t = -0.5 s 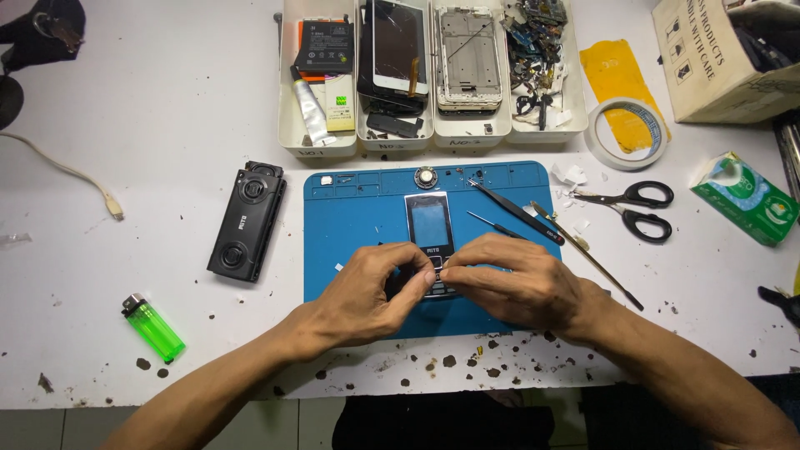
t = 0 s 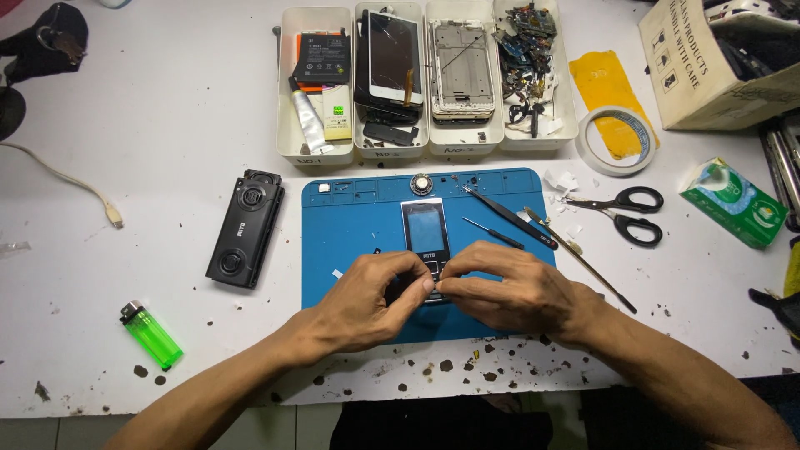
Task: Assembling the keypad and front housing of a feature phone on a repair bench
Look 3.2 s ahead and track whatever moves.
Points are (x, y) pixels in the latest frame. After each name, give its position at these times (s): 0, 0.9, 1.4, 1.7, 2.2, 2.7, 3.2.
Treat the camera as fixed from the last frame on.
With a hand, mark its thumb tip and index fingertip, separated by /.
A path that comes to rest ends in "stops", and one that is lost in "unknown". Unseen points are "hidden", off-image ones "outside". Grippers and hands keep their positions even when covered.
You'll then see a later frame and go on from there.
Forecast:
left hand: (429, 274)/(428, 294) (414, 286)/(390, 278) (399, 276)/(394, 274) (393, 262)/(367, 273) (398, 260)/(368, 268) (411, 305)/(415, 271) (412, 305)/(406, 275)
right hand: (449, 284)/(432, 294) (467, 273)/(461, 269) (464, 277)/(461, 273) (468, 274)/(455, 277) (463, 255)/(452, 258) (439, 278)/(427, 280) (424, 291)/(419, 287)

